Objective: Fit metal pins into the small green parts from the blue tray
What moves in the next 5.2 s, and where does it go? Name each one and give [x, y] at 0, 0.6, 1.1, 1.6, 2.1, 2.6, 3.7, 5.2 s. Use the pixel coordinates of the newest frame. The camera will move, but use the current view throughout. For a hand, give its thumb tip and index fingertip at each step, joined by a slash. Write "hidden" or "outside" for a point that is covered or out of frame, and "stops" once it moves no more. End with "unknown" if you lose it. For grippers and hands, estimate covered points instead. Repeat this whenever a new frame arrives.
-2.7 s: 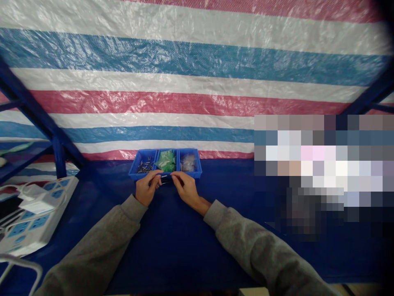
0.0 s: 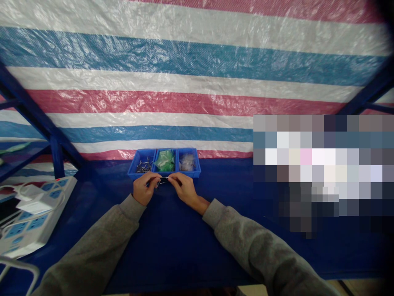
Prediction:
left hand: [159, 179]/[161, 178] [161, 179]/[162, 177] [161, 179]/[161, 177] [156, 175]/[157, 170] [160, 178]/[162, 176] [162, 179]/[159, 174] [161, 178]/[160, 183] [161, 185]/[157, 184]

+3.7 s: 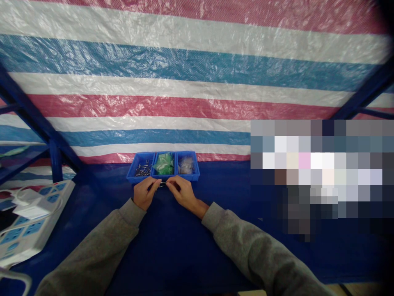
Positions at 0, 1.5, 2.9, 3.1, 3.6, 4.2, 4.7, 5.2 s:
left hand: [160, 182]/[159, 187] [160, 188]/[156, 188] [164, 190]/[161, 188] [163, 193]/[162, 188] [162, 192]/[161, 190] [163, 192]/[161, 191] [162, 192]/[161, 192] [158, 181]/[161, 180]

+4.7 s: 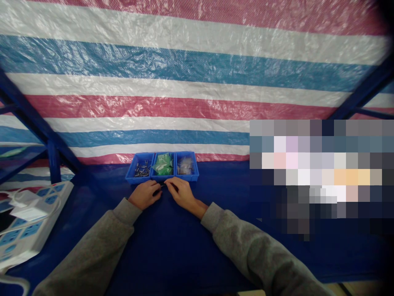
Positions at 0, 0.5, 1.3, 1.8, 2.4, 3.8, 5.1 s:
left hand: [161, 192]/[160, 192] [157, 182]/[160, 180] [159, 183]/[161, 179] [158, 182]/[160, 186] [161, 185]/[161, 190] [160, 185]/[161, 183] [156, 182]/[161, 176]

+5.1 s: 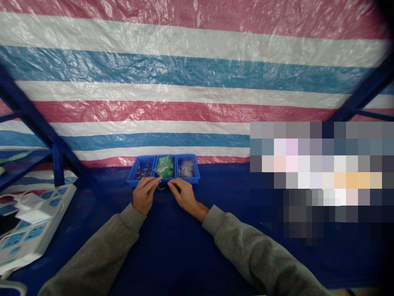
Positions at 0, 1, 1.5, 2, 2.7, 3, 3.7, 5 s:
left hand: [158, 184]/[162, 178] [159, 185]/[160, 181] [157, 184]/[161, 182] [158, 185]/[161, 182] [160, 185]/[160, 185] [160, 185]/[160, 186] [153, 183]/[154, 179] [156, 188]/[155, 189]

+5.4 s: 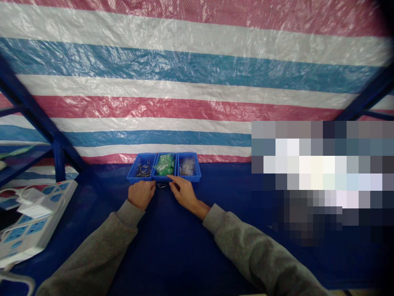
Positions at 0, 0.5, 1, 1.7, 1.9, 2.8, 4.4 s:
left hand: [155, 185]/[154, 185] [154, 182]/[153, 183] [157, 184]/[152, 182] [158, 186]/[154, 182] [157, 186]/[155, 180] [157, 186]/[155, 182] [164, 199]/[167, 189]
right hand: [172, 184]/[166, 176] [172, 183]/[166, 177] [172, 183]/[167, 176] [172, 184]/[167, 176] [172, 183]/[167, 176] [172, 184]/[167, 178] [170, 190]/[166, 187]

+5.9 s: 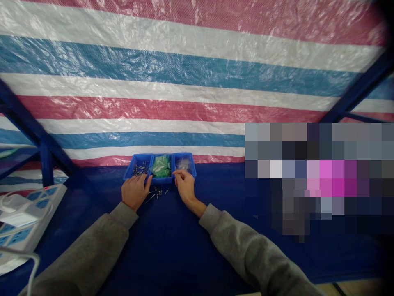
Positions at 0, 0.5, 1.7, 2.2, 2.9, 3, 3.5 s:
left hand: [151, 178]/[146, 179] [150, 179]/[146, 176] [159, 196]/[158, 192] [158, 193]/[160, 189] [154, 187]/[155, 185] [153, 183]/[154, 181] [154, 181]/[155, 179]

